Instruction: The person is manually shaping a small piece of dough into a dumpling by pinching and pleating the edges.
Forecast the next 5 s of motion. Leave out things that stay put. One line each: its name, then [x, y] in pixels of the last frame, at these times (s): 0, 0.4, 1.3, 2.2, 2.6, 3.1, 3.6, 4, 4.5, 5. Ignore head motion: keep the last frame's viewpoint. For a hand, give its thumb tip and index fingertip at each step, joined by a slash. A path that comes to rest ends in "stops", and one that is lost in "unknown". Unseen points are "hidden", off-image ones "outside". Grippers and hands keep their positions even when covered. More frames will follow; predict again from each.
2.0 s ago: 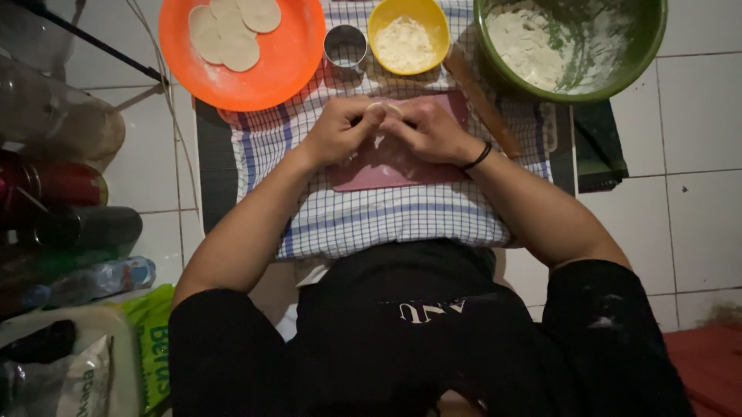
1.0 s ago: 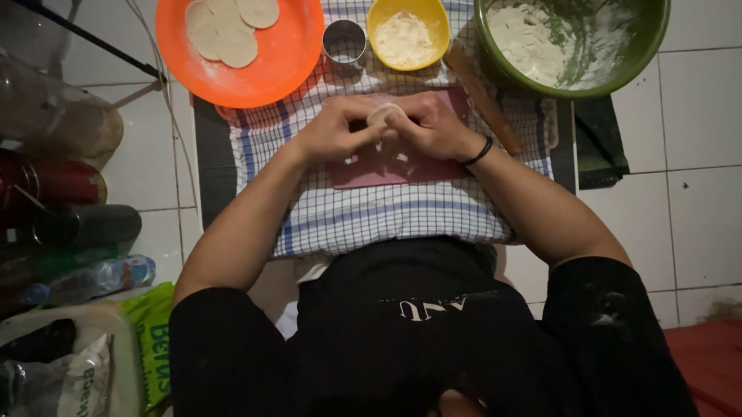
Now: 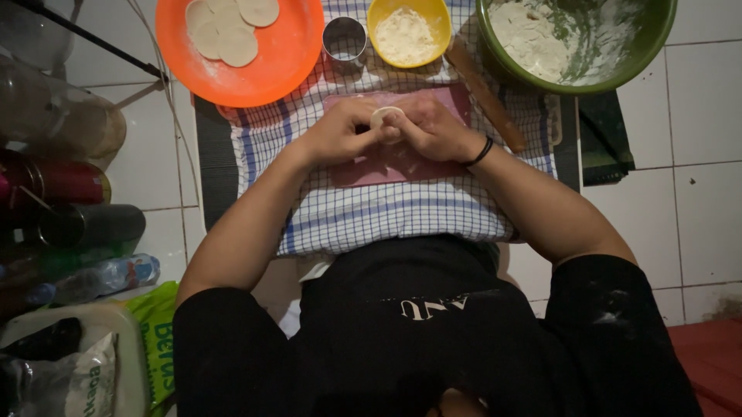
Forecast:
left hand: [394, 137]/[379, 146] [391, 144]/[374, 152] [384, 112]/[372, 143] [386, 112]/[380, 134] [399, 128]/[384, 132] [389, 131]/[382, 131] [385, 103]/[380, 125] [375, 96]/[377, 106] [379, 103]/[382, 101] [378, 107]/[380, 91]
right hand: [389, 114]/[397, 138] [386, 123]/[402, 141] [389, 108]/[408, 135] [386, 111]/[401, 132] [391, 99]/[406, 129] [391, 109]/[411, 137] [389, 107]/[406, 136] [381, 126]/[398, 142] [380, 122]/[397, 140] [387, 115]/[386, 129]

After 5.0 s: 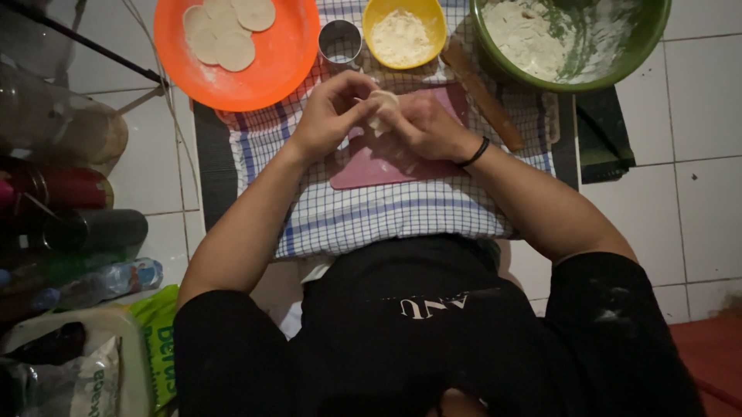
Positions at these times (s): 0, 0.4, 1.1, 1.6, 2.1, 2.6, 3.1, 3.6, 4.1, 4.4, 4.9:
left hand: [376, 106]/[377, 90] [376, 106]/[383, 94] [375, 105]/[382, 93] [376, 105]/[382, 93] [377, 104]/[381, 97] [374, 107]/[379, 106] [371, 107]/[380, 103] [376, 106]/[377, 102] [374, 107]/[377, 104] [374, 109]/[376, 102] [375, 105]/[376, 96]
right hand: [386, 114]/[385, 128] [382, 115]/[379, 131] [385, 113]/[380, 126] [385, 112]/[375, 120] [382, 111]/[395, 135] [382, 117]/[377, 127] [380, 129]/[390, 139] [377, 119]/[395, 142] [383, 118]/[386, 134] [382, 117]/[380, 127] [375, 123]/[394, 136]

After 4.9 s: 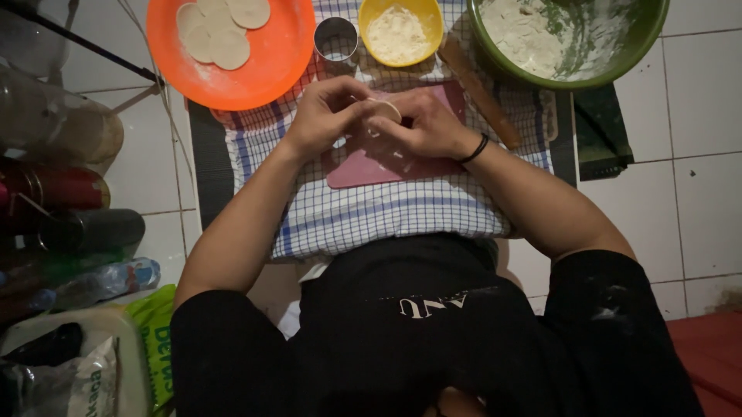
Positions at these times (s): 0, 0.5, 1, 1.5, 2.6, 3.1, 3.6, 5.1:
left hand: [373, 105]/[374, 96] [380, 110]/[380, 103] [374, 99]/[376, 99] [380, 117]/[375, 114] [377, 108]/[376, 109] [374, 106]/[375, 105] [372, 101]/[374, 104] [378, 114]/[360, 138]
right hand: [373, 123]/[393, 136] [372, 126]/[395, 139] [373, 127]/[394, 138] [372, 133]/[380, 144] [377, 125]/[378, 131] [379, 126]/[390, 136] [380, 117]/[374, 122] [376, 131]/[384, 135]

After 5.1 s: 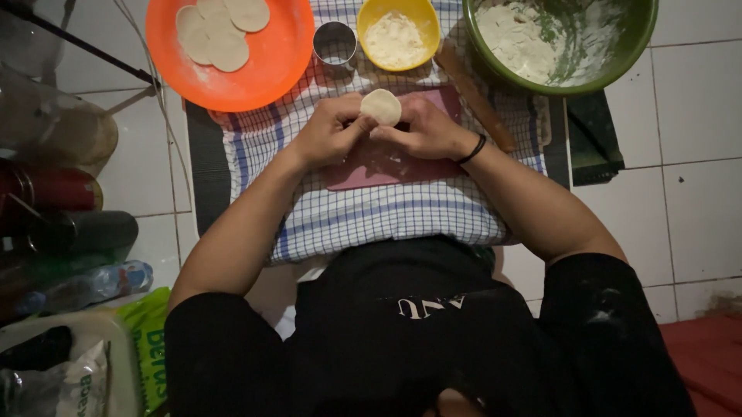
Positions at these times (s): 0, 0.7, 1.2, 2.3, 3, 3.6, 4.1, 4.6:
round white dough disc: [380, 108] [378, 107] [375, 107] [374, 124] [372, 121] [371, 124] [372, 129] [372, 122]
left hand: [376, 117]/[358, 140] [369, 103]/[359, 131] [366, 96]/[361, 121] [373, 104]/[373, 112] stops
right hand: [373, 133]/[382, 138] [385, 115]/[397, 136] [377, 118]/[388, 136] [374, 117]/[391, 137] [373, 113]/[395, 138] [369, 112]/[386, 135] [375, 121]/[391, 137] [373, 114]/[388, 133]

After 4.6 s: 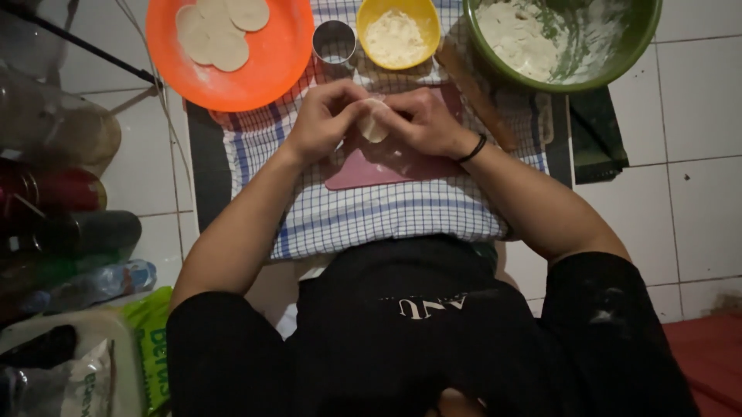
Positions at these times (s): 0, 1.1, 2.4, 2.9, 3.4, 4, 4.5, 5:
round white dough disc: [373, 120] [370, 103] [371, 103] [373, 107] [371, 108] [372, 111] [373, 107] [368, 102]
right hand: [375, 112]/[390, 131] [377, 123]/[372, 119] [378, 123]/[381, 126] [379, 124]/[361, 113] [373, 126]/[371, 131] [375, 127]/[375, 131] [376, 118]/[385, 131] [377, 123]/[372, 124]

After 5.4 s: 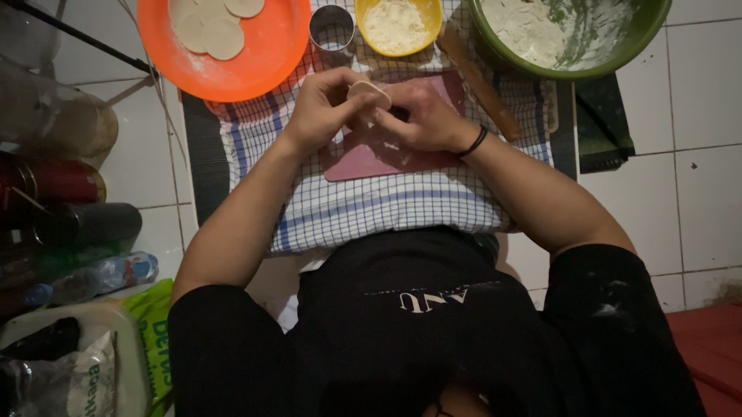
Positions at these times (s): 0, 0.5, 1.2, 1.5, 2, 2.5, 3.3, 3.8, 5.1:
left hand: [374, 100]/[374, 94] [375, 103]/[376, 85] [369, 95]/[363, 100] [372, 96]/[375, 92] [364, 83]/[371, 83] [368, 88]/[374, 82] [362, 81]/[365, 81] [364, 89]/[364, 92] [372, 95]/[357, 100]
right hand: [376, 116]/[377, 121] [377, 119]/[379, 126] [371, 116]/[359, 112] [376, 112]/[381, 120] [374, 112]/[379, 120] [377, 102]/[378, 114] [377, 105]/[377, 110] [376, 113]/[373, 113] [376, 101]/[383, 104]

